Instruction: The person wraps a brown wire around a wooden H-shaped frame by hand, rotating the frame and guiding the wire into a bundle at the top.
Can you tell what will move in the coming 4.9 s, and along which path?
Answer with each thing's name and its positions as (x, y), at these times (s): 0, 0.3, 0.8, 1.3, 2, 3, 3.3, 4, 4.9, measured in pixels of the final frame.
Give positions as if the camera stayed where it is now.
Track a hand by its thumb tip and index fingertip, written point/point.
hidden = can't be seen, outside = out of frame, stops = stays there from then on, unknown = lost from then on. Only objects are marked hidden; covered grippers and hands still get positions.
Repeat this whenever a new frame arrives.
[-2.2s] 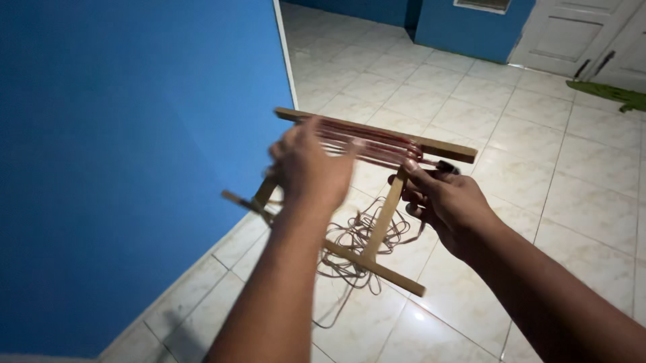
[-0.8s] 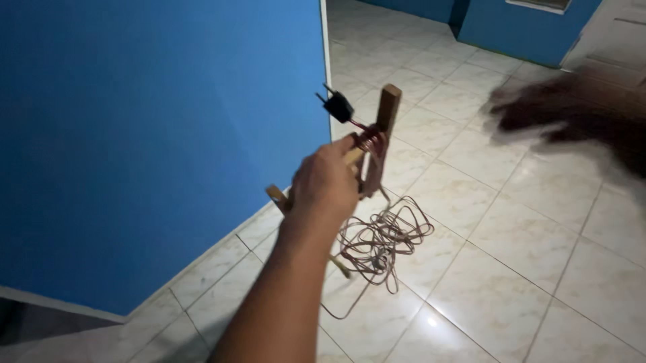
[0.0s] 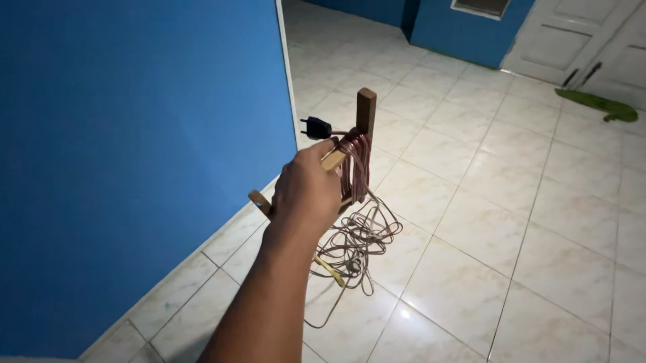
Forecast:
wooden H-shaped frame: (328, 182) (325, 183) (328, 193) (322, 194) (309, 194) (324, 196) (323, 194) (341, 190) (348, 190)
brown wire with black plug: (356, 161) (356, 165) (363, 169) (356, 168) (347, 162) (347, 150) (348, 151) (356, 143) (384, 145)
left hand: (332, 168)/(329, 144) (335, 171)/(332, 144) (344, 174)/(329, 152) (340, 171)/(325, 153) (325, 163)/(317, 147) (295, 138)/(289, 144) (296, 138)/(289, 146) (315, 147)/(287, 140) (383, 235)/(390, 160)
right hand: (503, 122)/(505, 113) (497, 130)/(497, 122) (492, 116)/(492, 108) (368, 173)/(369, 177) (354, 168)/(354, 184) (393, 189)/(409, 211) (391, 194)/(412, 216) (412, 175)/(406, 196) (414, 173)/(408, 200)

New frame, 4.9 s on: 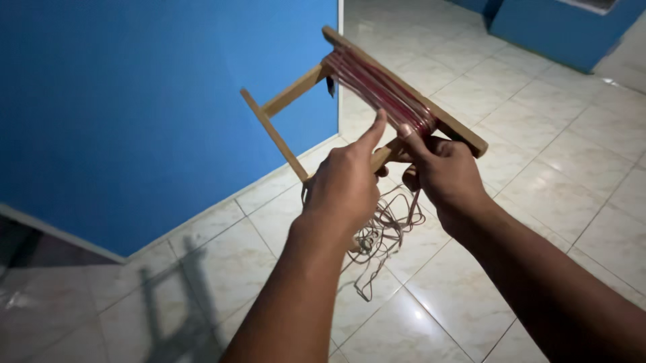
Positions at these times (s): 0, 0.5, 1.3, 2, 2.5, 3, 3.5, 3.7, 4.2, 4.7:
wooden H-shaped frame: (338, 131) (273, 149) (278, 161) (371, 173) (344, 159) (318, 132) (323, 130) (336, 132) (364, 135) (389, 156)
brown wire with black plug: (381, 93) (292, 103) (307, 132) (392, 125) (362, 113) (333, 82) (341, 81) (350, 81) (384, 85) (419, 126)
left hand: (360, 177)/(382, 108) (273, 173)/(276, 109) (296, 152)/(287, 150) (375, 135)/(351, 136) (325, 115)/(310, 125) (258, 71)/(258, 96) (261, 64)/(267, 84) (288, 90)/(276, 90) (413, 177)/(400, 121) (379, 178)/(383, 156)
right hand: (405, 126)/(397, 155) (301, 129)/(307, 143) (301, 148)/(306, 160) (404, 148)/(397, 151) (404, 143)/(405, 147) (398, 122)/(409, 137) (407, 123)/(401, 151) (416, 110)/(400, 138) (430, 108)/(415, 140) (409, 139)/(407, 155)

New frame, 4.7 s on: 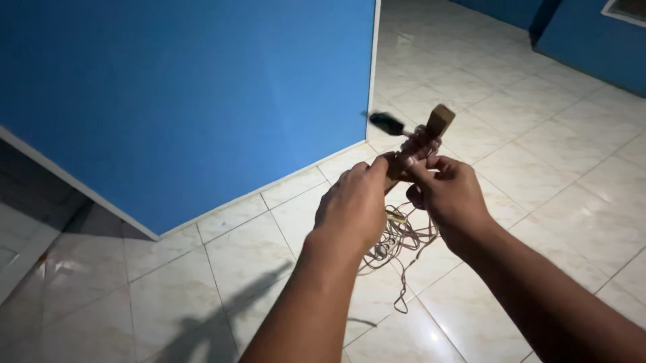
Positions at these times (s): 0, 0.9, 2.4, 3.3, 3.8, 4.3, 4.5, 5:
wooden H-shaped frame: (389, 171) (342, 159) (335, 137) (341, 136) (339, 132) (347, 136) (352, 144) (346, 145)
brown wire with black plug: (419, 146) (379, 154) (363, 97) (363, 95) (357, 89) (360, 94) (359, 106) (359, 112)
left hand: (376, 191)/(383, 171) (340, 161)/(355, 143) (308, 81)/(302, 90) (300, 80)/(297, 96) (297, 75)/(289, 96) (310, 83)/(303, 102) (318, 101)/(297, 101) (342, 107)/(318, 103)
right hand: (410, 157)/(408, 172) (376, 155)/(375, 171) (409, 145)/(420, 166) (408, 136)/(411, 154) (411, 123)/(406, 146) (419, 115)/(408, 148) (419, 115)/(403, 147) (403, 113)/(391, 146)

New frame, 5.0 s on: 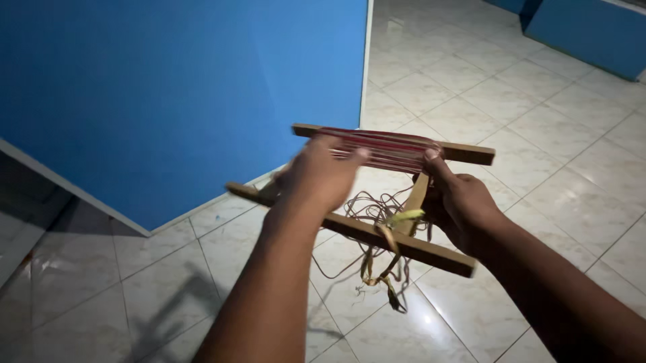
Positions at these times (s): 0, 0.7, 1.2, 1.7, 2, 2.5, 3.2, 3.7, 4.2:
wooden H-shaped frame: (368, 187) (385, 167) (386, 176) (380, 171) (344, 164) (319, 166) (338, 174) (341, 162) (324, 156)
brown wire with black plug: (382, 151) (427, 140) (420, 144) (420, 155) (383, 149) (362, 150) (370, 136) (364, 124) (348, 117)
left hand: (365, 151)/(335, 141) (382, 195)/(394, 169) (388, 198)/(391, 157) (385, 186)/(383, 153) (349, 168)/(355, 148) (333, 156)/(322, 130) (336, 138)/(321, 131) (315, 126)/(308, 130) (283, 102)/(282, 113)
right hand: (430, 152)/(416, 183) (410, 149)/(404, 176) (412, 159)/(403, 183) (405, 163)/(397, 185) (376, 161)/(366, 174) (354, 165)/(350, 166) (393, 169)/(397, 179) (398, 168)/(407, 180) (398, 167)/(412, 178)

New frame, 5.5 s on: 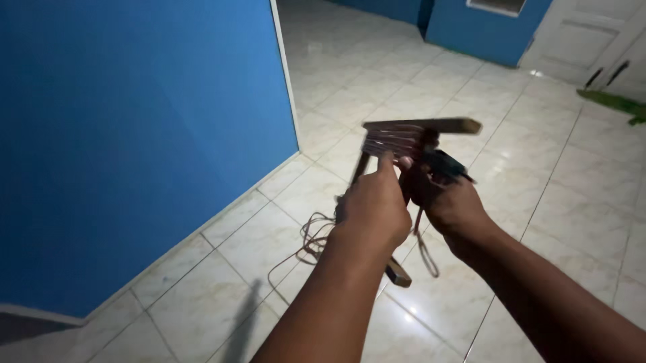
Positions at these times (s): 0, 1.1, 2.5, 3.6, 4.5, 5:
wooden H-shaped frame: (389, 182) (374, 171) (345, 176) (321, 175) (320, 164) (318, 175)
brown wire with black plug: (399, 141) (404, 154) (373, 138) (340, 134) (325, 120) (321, 129)
left hand: (399, 205)/(386, 152) (376, 179)/(374, 158) (322, 143)/(316, 132) (275, 138)/(273, 136) (259, 128)/(262, 146) (268, 142)/(244, 134)
right hand: (407, 162)/(402, 182) (400, 157)/(393, 180) (391, 186)/(393, 194) (389, 177)/(393, 195) (393, 146)/(384, 161) (390, 150)/(378, 181)

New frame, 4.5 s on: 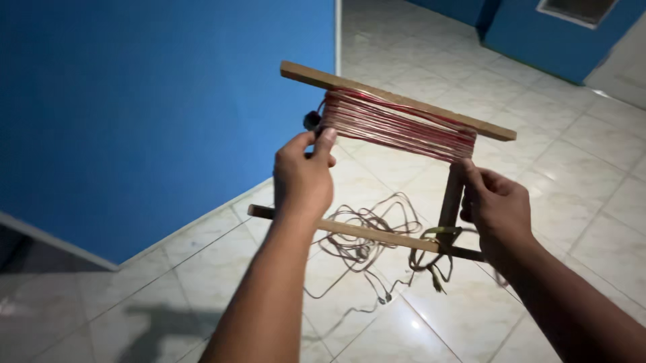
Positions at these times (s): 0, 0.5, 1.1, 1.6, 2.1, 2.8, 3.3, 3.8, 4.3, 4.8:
wooden H-shaped frame: (386, 169) (382, 181) (403, 185) (407, 194) (398, 195) (378, 191) (384, 186) (389, 184) (394, 177) (388, 174)
brown wire with black plug: (399, 126) (392, 135) (422, 149) (440, 172) (431, 182) (388, 151) (408, 143) (410, 139) (411, 131) (402, 123)
left hand: (335, 127)/(331, 145) (341, 142)/(315, 131) (449, 233)/(415, 160) (398, 209)/(413, 169) (411, 196)/(405, 171) (366, 158)/(346, 141) (361, 143)/(349, 136) (357, 135)/(354, 130) (348, 127)/(347, 130) (338, 121)/(342, 141)
right hand: (465, 161)/(450, 176) (460, 165)/(441, 194) (452, 163)/(443, 196) (426, 182)/(431, 212) (425, 187)/(416, 210) (484, 194)/(479, 217) (466, 194)/(462, 202) (457, 185)/(475, 211) (464, 173)/(468, 190) (463, 159)/(452, 182)

